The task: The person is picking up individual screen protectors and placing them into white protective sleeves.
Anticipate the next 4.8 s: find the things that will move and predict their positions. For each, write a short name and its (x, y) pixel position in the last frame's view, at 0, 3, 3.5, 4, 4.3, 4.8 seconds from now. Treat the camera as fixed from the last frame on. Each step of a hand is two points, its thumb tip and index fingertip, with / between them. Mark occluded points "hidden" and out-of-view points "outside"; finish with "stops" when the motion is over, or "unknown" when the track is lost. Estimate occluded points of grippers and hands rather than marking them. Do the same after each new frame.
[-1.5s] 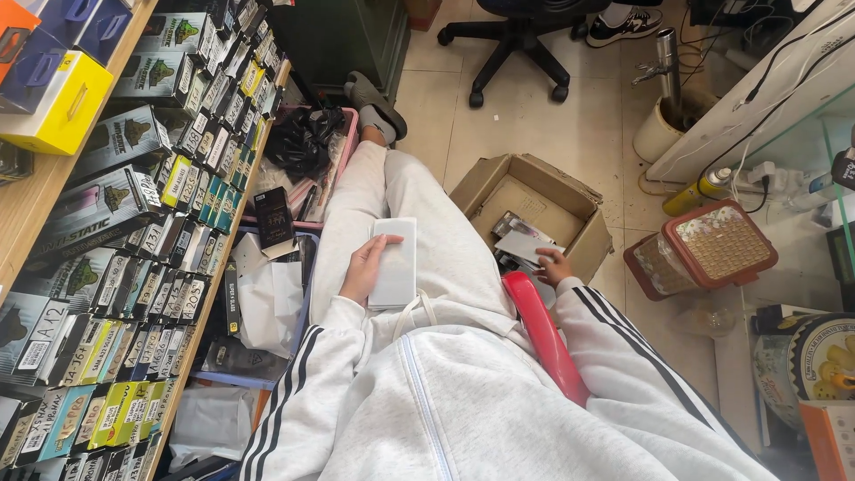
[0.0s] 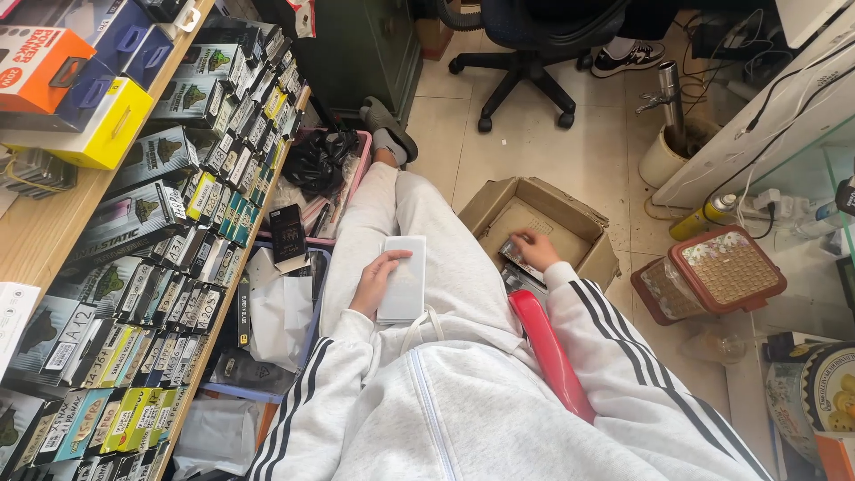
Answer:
stack of white sleeves: (402, 279) (408, 273) (416, 268) (412, 270) (407, 277) (406, 278)
white protective sleeve: (403, 277) (409, 271) (417, 267) (418, 262) stops
left hand: (395, 264)/(409, 256) (409, 262)/(406, 238) (407, 257)/(411, 235) (412, 255)/(407, 231) (407, 254)/(401, 232) (411, 260)/(408, 252)

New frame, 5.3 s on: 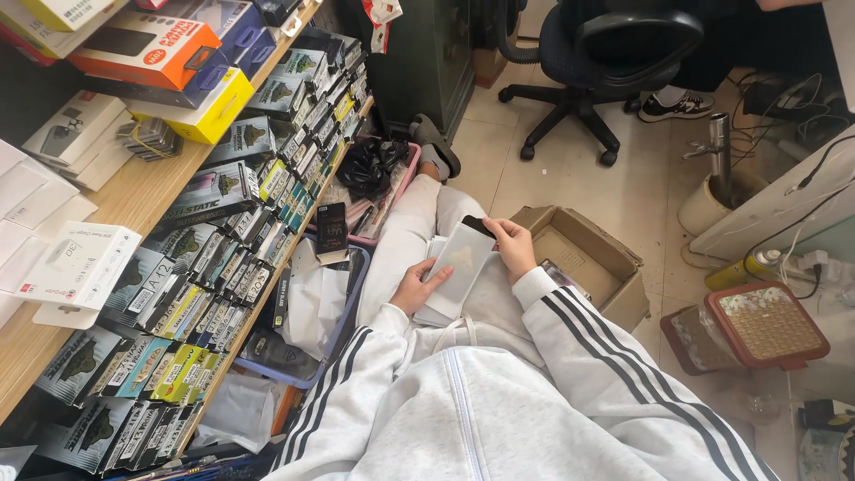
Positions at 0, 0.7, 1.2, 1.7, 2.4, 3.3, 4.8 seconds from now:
black screen protector with gold logo: (461, 259) (480, 230) (493, 211) (467, 226) (452, 217) (464, 223) (453, 219)
white protective sleeve: (458, 265) (462, 267) (459, 266) (453, 268) (442, 269) stops
left hand: (451, 272)/(451, 268) (454, 267)/(455, 262) (446, 257)/(451, 258) (443, 252)/(446, 264) (429, 244)/(432, 260) (437, 248)/(438, 264) (427, 245)/(436, 250)
right hand: (485, 221)/(484, 226) (492, 216)/(495, 224) (507, 202)/(509, 213) (478, 222)/(492, 187) (463, 235)/(449, 225) (469, 227)/(458, 209) (449, 255)/(432, 244)

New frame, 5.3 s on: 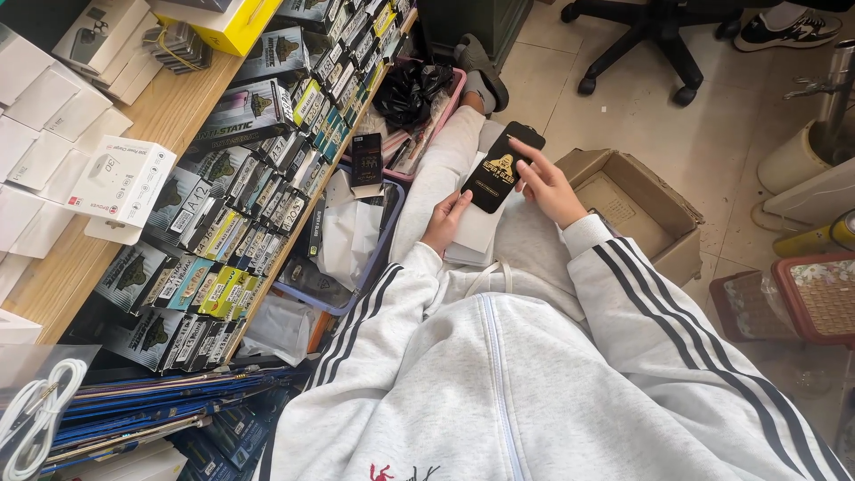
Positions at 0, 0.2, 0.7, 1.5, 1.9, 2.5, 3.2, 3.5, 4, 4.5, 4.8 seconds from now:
right hand: (521, 166)/(513, 143) (525, 161)/(527, 128) (492, 213)/(477, 203) (498, 192)/(483, 174) (519, 166)/(512, 141) (484, 206)/(471, 180) (499, 189)/(485, 166) (491, 208)/(474, 201) (521, 166)/(532, 127) (493, 209)/(477, 198) (515, 169)/(519, 136)

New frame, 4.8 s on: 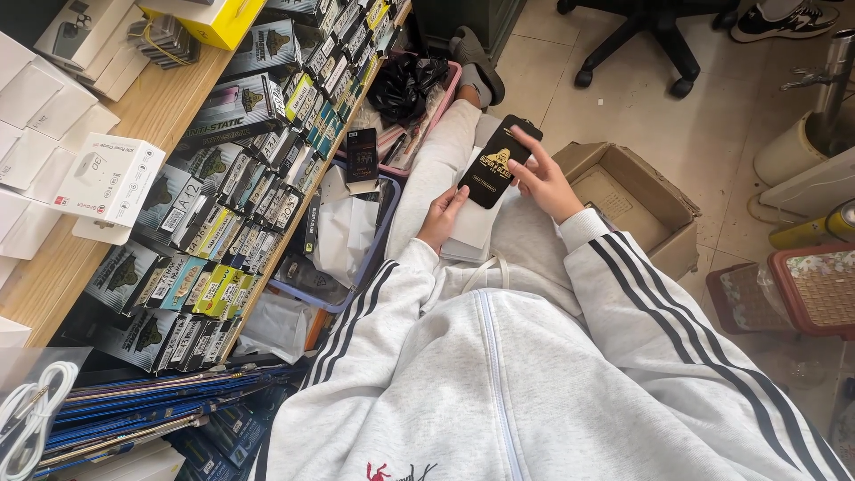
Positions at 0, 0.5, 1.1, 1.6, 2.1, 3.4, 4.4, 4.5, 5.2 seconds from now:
right hand: (511, 164)/(514, 130) (484, 203)/(471, 181) (518, 156)/(528, 118) (481, 208)/(464, 190) (506, 168)/(495, 150) (514, 162)/(513, 129) (510, 161)/(505, 133) (521, 152)/(522, 120) (481, 201)/(466, 183)

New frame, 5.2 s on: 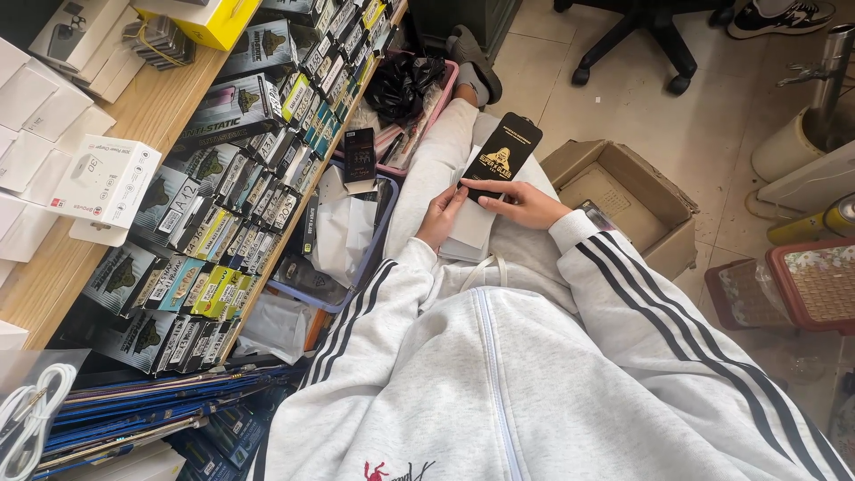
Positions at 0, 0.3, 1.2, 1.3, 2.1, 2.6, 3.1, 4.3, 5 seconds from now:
black screen protector with gold logo: (501, 156) (502, 163) (489, 151) (491, 153) (483, 148) (493, 150) (488, 174) (503, 146) (498, 159)
left hand: (464, 186)/(470, 197) (469, 186)/(472, 200) (456, 182)/(465, 186) (459, 182)/(468, 186) (450, 183)/(458, 179) (471, 190)/(473, 194) (459, 183)/(471, 187) (468, 187)/(477, 194) (475, 193)/(477, 193)
right hand: (480, 199)/(465, 181) (512, 159)/(510, 128) (493, 182)/(477, 170) (504, 167)/(492, 146) (487, 200)/(473, 191) (506, 163)/(504, 158) (499, 176)/(497, 179) (509, 166)/(512, 153) (502, 177)/(525, 115)

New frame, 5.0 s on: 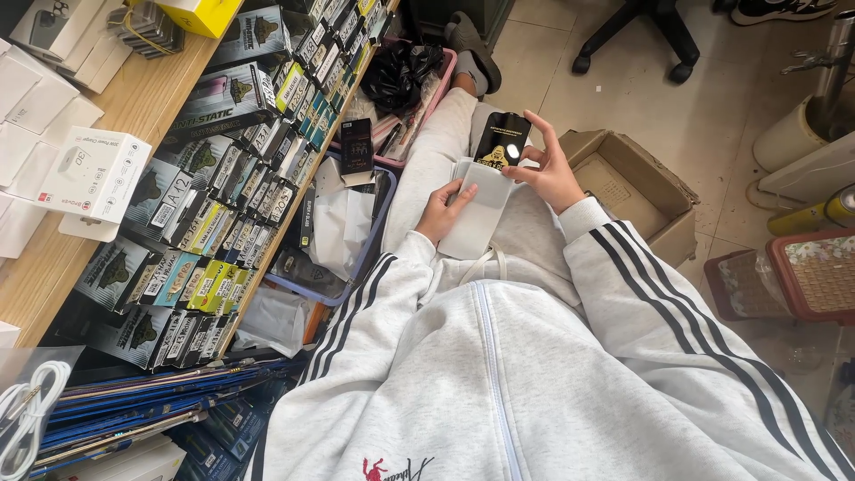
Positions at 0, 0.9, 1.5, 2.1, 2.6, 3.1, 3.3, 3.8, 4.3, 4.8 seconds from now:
black screen protector with gold logo: (497, 152) (475, 208) hidden hidden hidden hidden hidden hidden hidden hidden
white protective sleeve: (476, 211) (475, 208) (645, 173) (608, 270) (601, 260) hidden hidden hidden hidden hidden
left hand: (474, 187)/(476, 187) (467, 180)/(475, 186) (483, 194)/(493, 191) (478, 191)/(490, 190) (476, 195)/(489, 191) (468, 202)/(483, 194) (463, 202)/(477, 192) (465, 196)/(466, 172) (469, 204)/(471, 198) (478, 208)/(476, 205)
right hand: (500, 170)/(524, 107) (495, 189)/(495, 164) (684, 176)/(685, 175) (622, 291)/(629, 290) (613, 277)/(613, 279) (545, 144)/(541, 142) (496, 173)/(493, 160) (500, 177)/(500, 165) (508, 162)/(503, 152) (509, 155)/(509, 161)

